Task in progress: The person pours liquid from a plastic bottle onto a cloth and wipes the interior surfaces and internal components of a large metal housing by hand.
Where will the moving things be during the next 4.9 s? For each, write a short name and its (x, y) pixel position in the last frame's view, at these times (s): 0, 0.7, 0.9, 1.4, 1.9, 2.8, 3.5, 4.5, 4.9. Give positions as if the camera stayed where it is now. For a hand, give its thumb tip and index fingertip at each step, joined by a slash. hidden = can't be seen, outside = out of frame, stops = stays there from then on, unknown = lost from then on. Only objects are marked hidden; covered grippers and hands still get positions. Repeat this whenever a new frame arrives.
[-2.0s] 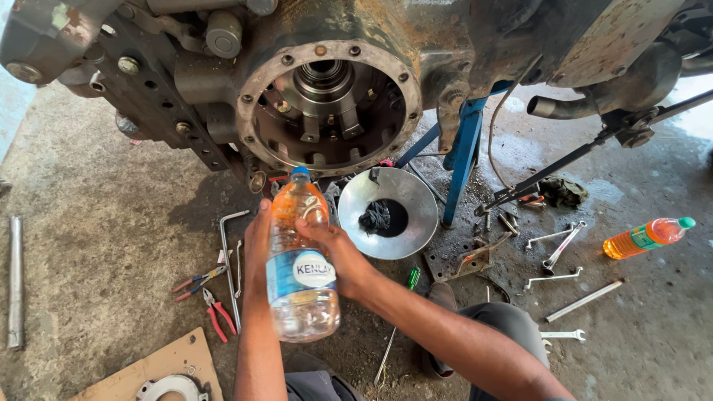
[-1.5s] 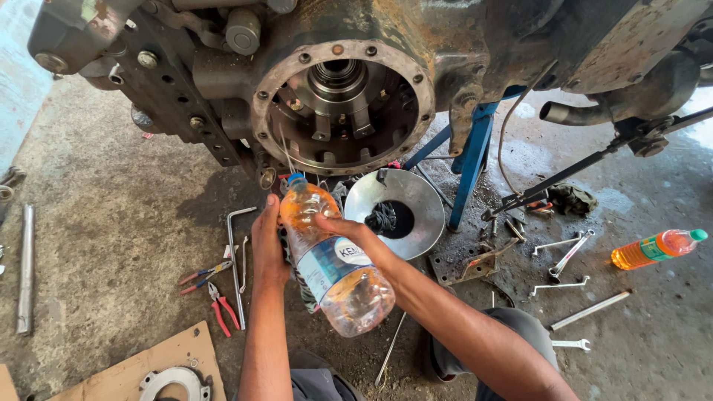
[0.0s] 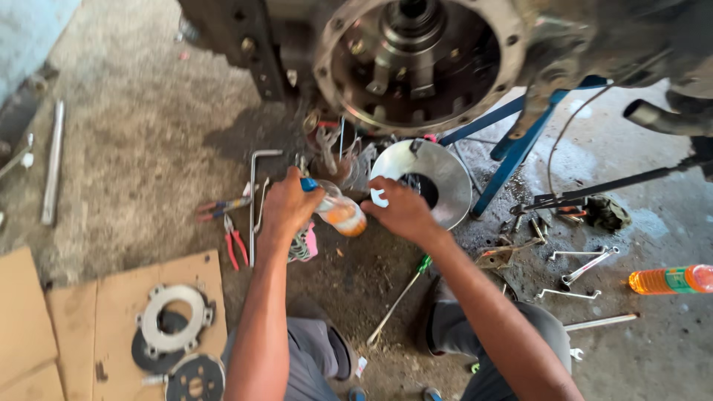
clear plastic bottle with blue cap: (335, 208) (283, 231) stops
grey, pink and leopard-print cloth: (303, 242) (283, 260) (282, 262) (293, 249) (456, 168) (462, 167) (446, 168) (449, 175) (444, 174)
left hand: (319, 188)/(300, 178) (280, 223)/(266, 217) (276, 222)/(266, 221) (321, 200)/(323, 199) (400, 137)/(392, 92) (406, 134)/(407, 111) (408, 103)/(396, 74) (404, 113)/(401, 93) (405, 105)/(390, 92)
right hand: (362, 207)/(370, 187) (361, 198)/(367, 185) (355, 198)/(361, 185) (344, 234)/(347, 204) (486, 152)/(476, 143) (502, 146)/(490, 140) (482, 149)/(471, 142) stops

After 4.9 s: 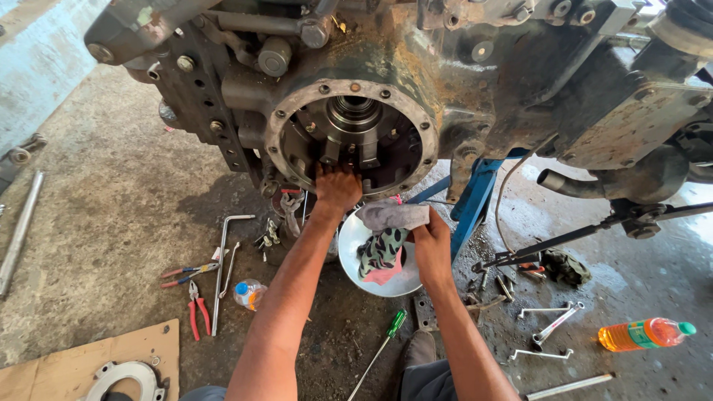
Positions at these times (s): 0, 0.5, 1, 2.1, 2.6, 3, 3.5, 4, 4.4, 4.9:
grey, pink and leopard-print cloth: (385, 236) (387, 235) (388, 226) (334, 246) (395, 244) (382, 261) (330, 176) (333, 178) (335, 177) (340, 176)
left hand: (358, 174)/(346, 164) (361, 180)/(362, 174) (334, 171)/(342, 159) (315, 227)/(321, 228) (345, 269)/(353, 267) (323, 234)/(325, 224) (312, 221)/(316, 213) (318, 226)/(323, 220) (317, 223)/(321, 218) (318, 230)/(323, 223)
right hand: (415, 215)/(406, 210) (415, 215)/(406, 208) (418, 213)/(406, 203) (410, 225)/(416, 213) (407, 223)/(401, 218) (415, 217)/(404, 213) (320, 207)/(337, 186) (325, 212)/(340, 189) (336, 212)/(349, 180) (324, 212)/(346, 181)

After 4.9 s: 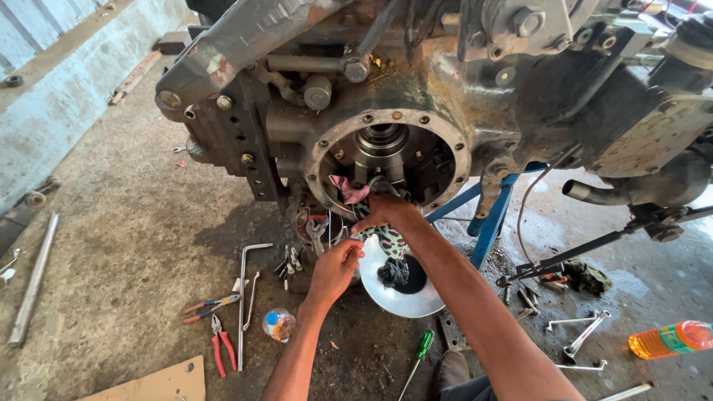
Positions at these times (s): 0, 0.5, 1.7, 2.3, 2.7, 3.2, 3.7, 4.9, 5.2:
grey, pink and leopard-print cloth: (368, 198) (368, 198) (359, 208) (363, 213) (368, 222) (366, 224) (361, 221) (384, 229) (408, 271)
left hand: (357, 251)/(360, 245) (358, 250)/(361, 245) (362, 250)/(366, 245) (360, 256)/(363, 251) (361, 259)/(363, 252) (363, 262)/(363, 257) (363, 265)/(364, 259) (354, 258)/(358, 250) (366, 264)/(363, 251)
right hand: (356, 234)/(372, 204) (368, 234)/(375, 209) (361, 170)/(359, 177) (351, 190)/(366, 177) (351, 194)/(371, 185) (348, 194)/(357, 188) (353, 205)/(366, 205) (408, 207)/(396, 203) (417, 232)/(399, 223)

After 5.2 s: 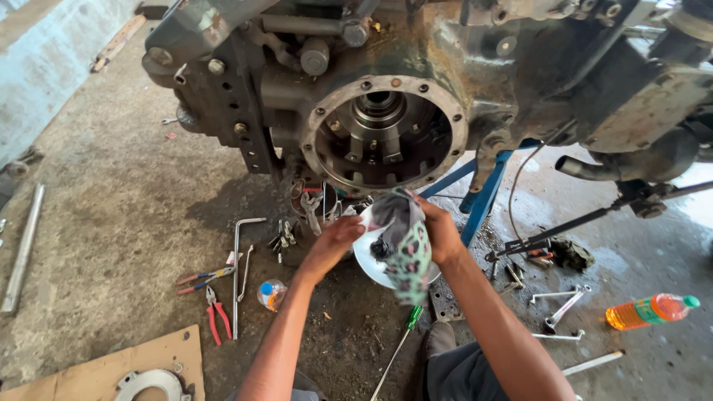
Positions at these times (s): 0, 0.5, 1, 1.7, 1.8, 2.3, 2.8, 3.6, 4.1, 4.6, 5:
grey, pink and leopard-print cloth: (403, 239) (367, 247) (344, 250) (368, 241) (368, 242) (387, 267) (390, 291) (347, 240) (353, 234) (355, 182) (356, 188)
left hand: (361, 234)/(358, 221) (343, 211)/(345, 217) (337, 205)/(346, 210) (324, 202)/(336, 205) (325, 203)/(337, 205) (360, 229)/(379, 232) (386, 260)/(401, 270) (332, 218)/(353, 217) (312, 211)/(335, 206) (389, 187)/(388, 184) (396, 176)/(370, 171)
right hand: (413, 201)/(395, 192) (382, 239)/(378, 224) (367, 248)/(362, 231) (402, 210)/(387, 209) (403, 209)/(388, 208) (387, 236)/(380, 236) (342, 273)/(350, 270) (387, 215)/(389, 208) (394, 224)/(396, 221) (403, 212)/(402, 206) (400, 218)/(398, 212)

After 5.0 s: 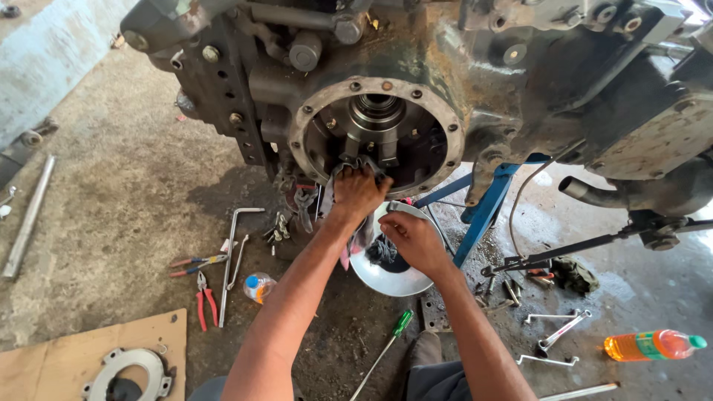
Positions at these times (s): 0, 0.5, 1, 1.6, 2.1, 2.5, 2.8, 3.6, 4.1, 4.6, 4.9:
grey, pink and leopard-print cloth: (348, 189) (351, 180) (355, 192) (356, 209) (358, 208) (359, 192) (379, 190) (379, 209) (382, 211) (383, 205) (383, 199)
left hand: (389, 180)/(364, 173) (392, 170)/(369, 165) (386, 176)/(375, 173) (406, 190)/(389, 176) (409, 204)/(399, 159) (428, 171)/(413, 176) (432, 146)/(430, 149) (408, 175)/(399, 167) (404, 178)/(396, 173) (396, 182)/(382, 179) (383, 210)/(376, 172)
right hand: (384, 228)/(382, 221) (383, 226)/(383, 220) (386, 224)/(385, 220) (387, 228)/(386, 223) (382, 228)/(380, 223) (383, 235)/(381, 231) (382, 243)/(380, 236) (379, 251)/(379, 245) stops

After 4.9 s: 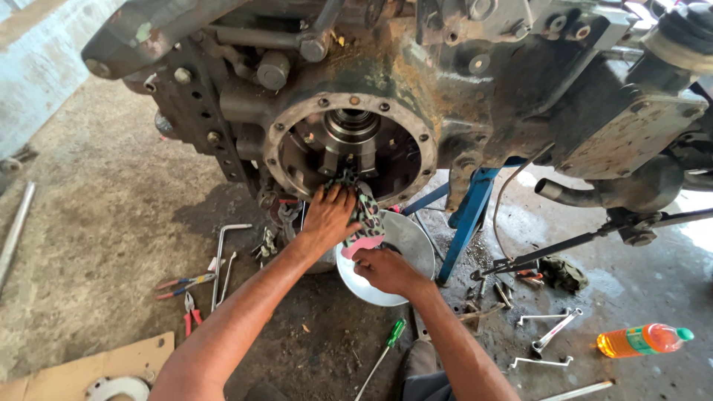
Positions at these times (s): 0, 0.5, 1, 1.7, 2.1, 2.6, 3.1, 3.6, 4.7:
grey, pink and leopard-print cloth: (361, 214) (353, 221) (358, 218) (362, 216) (359, 218) (335, 271) (330, 257) (341, 267) (366, 189)
left hand: (361, 224)/(352, 188) (352, 199)/(349, 193) (358, 184)/(341, 173) (353, 199)/(348, 195) (357, 207)/(344, 196) (337, 240)/(339, 228) (290, 218)/(292, 218) (311, 227)/(310, 212) (312, 204)/(316, 197)
right hand: (355, 270)/(355, 261) (356, 273)/(355, 264) (355, 273)/(354, 264) (357, 268)/(356, 258) (381, 233)/(380, 227) (336, 273)/(338, 254) (351, 248)/(344, 240) (374, 222)/(375, 214) (339, 151)/(334, 132)

